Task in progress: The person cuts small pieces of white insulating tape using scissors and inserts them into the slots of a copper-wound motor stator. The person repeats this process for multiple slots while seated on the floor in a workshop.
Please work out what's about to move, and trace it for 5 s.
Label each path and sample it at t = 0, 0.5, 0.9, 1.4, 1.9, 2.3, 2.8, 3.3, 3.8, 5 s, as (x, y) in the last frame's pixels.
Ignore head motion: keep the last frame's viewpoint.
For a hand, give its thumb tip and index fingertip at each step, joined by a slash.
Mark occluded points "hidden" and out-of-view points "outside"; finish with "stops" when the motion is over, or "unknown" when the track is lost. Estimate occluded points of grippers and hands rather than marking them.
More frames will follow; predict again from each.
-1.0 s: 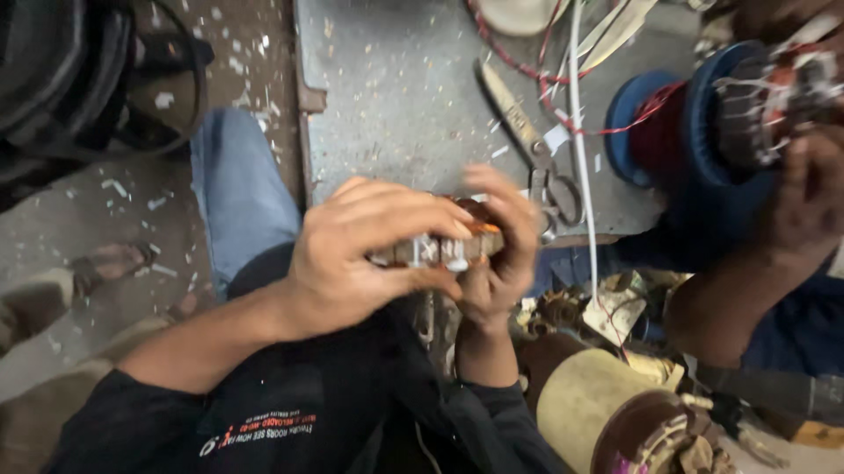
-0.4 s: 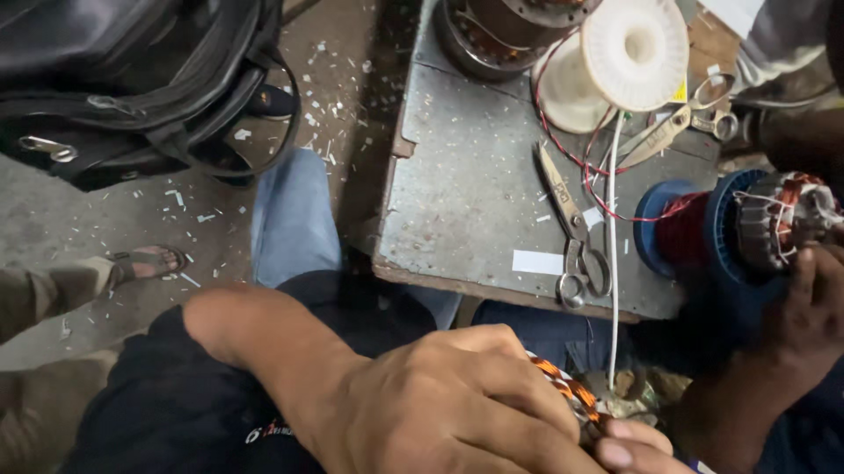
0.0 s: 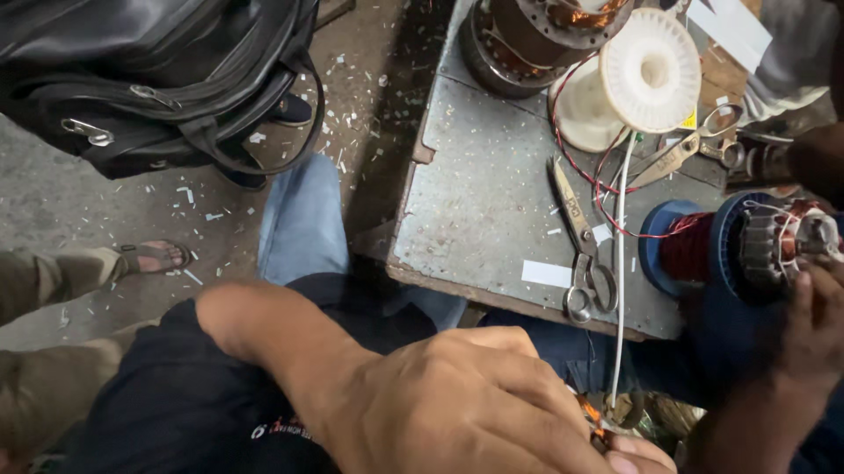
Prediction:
copper-wound motor stator with steel shaft: (587, 419) (509, 246) (533, 260) (518, 277) (520, 282) (516, 287) (522, 270) (520, 284) (515, 287) (517, 291)
small white insulating piece: hidden hidden hidden hidden hidden hidden hidden (552, 377) (525, 324) (532, 324)
left hand: outside (520, 273)/(531, 227) (501, 331)/(515, 222) (506, 319)/(539, 259) (521, 315)/(544, 263) (521, 321)/(546, 273) (522, 300)/(543, 258) (518, 314)/(536, 268) (517, 318)/(535, 273) (520, 324)/(542, 281)
right hand: (810, 283)/(810, 277) (543, 285)/(577, 260) (510, 305)/(566, 270) (532, 287)/(562, 281) (538, 301)/(545, 305) (530, 301)/(540, 313) (532, 303)/(541, 314) (533, 362)/(565, 365) (522, 335)/(535, 336) (523, 335)/(532, 327)

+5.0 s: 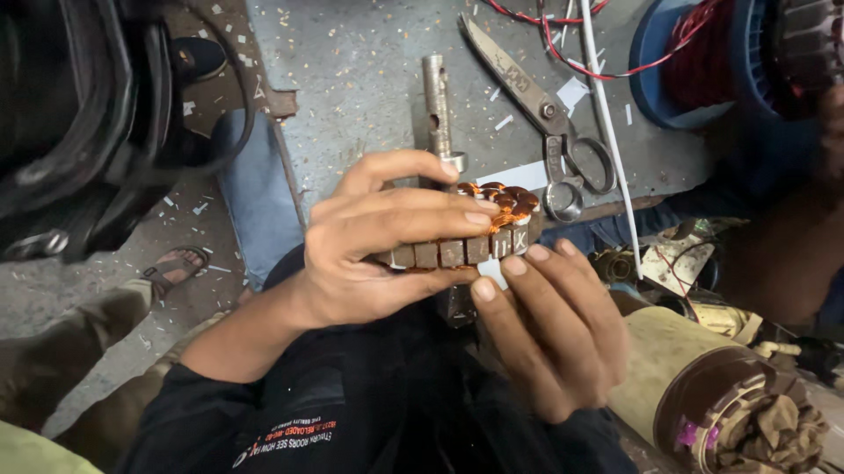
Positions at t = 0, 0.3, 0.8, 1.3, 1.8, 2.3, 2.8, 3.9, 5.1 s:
copper-wound motor stator with steel shaft: (455, 237) (469, 232) (472, 235) (456, 258) (447, 257) (437, 257) (419, 234) (428, 215) (407, 191)
small white insulating piece: (491, 271) (501, 269) (509, 267) hidden hidden hidden hidden hidden hidden
left hand: (476, 275)/(474, 217) (482, 271)/(485, 215) (485, 268)/(484, 216) (481, 314)/(472, 238) (487, 313)/(470, 258) (459, 296)/(418, 220) (432, 280)/(425, 213) (462, 340)/(354, 219) (381, 220)/(387, 204)
right hand: (486, 285)/(486, 280) (498, 279)/(493, 273) (495, 294)/(489, 257) (486, 302)/(514, 236) (472, 305)/(500, 251) (474, 298)/(508, 232) (466, 242)/(476, 246) (457, 275)/(500, 243) (458, 202)/(457, 208)

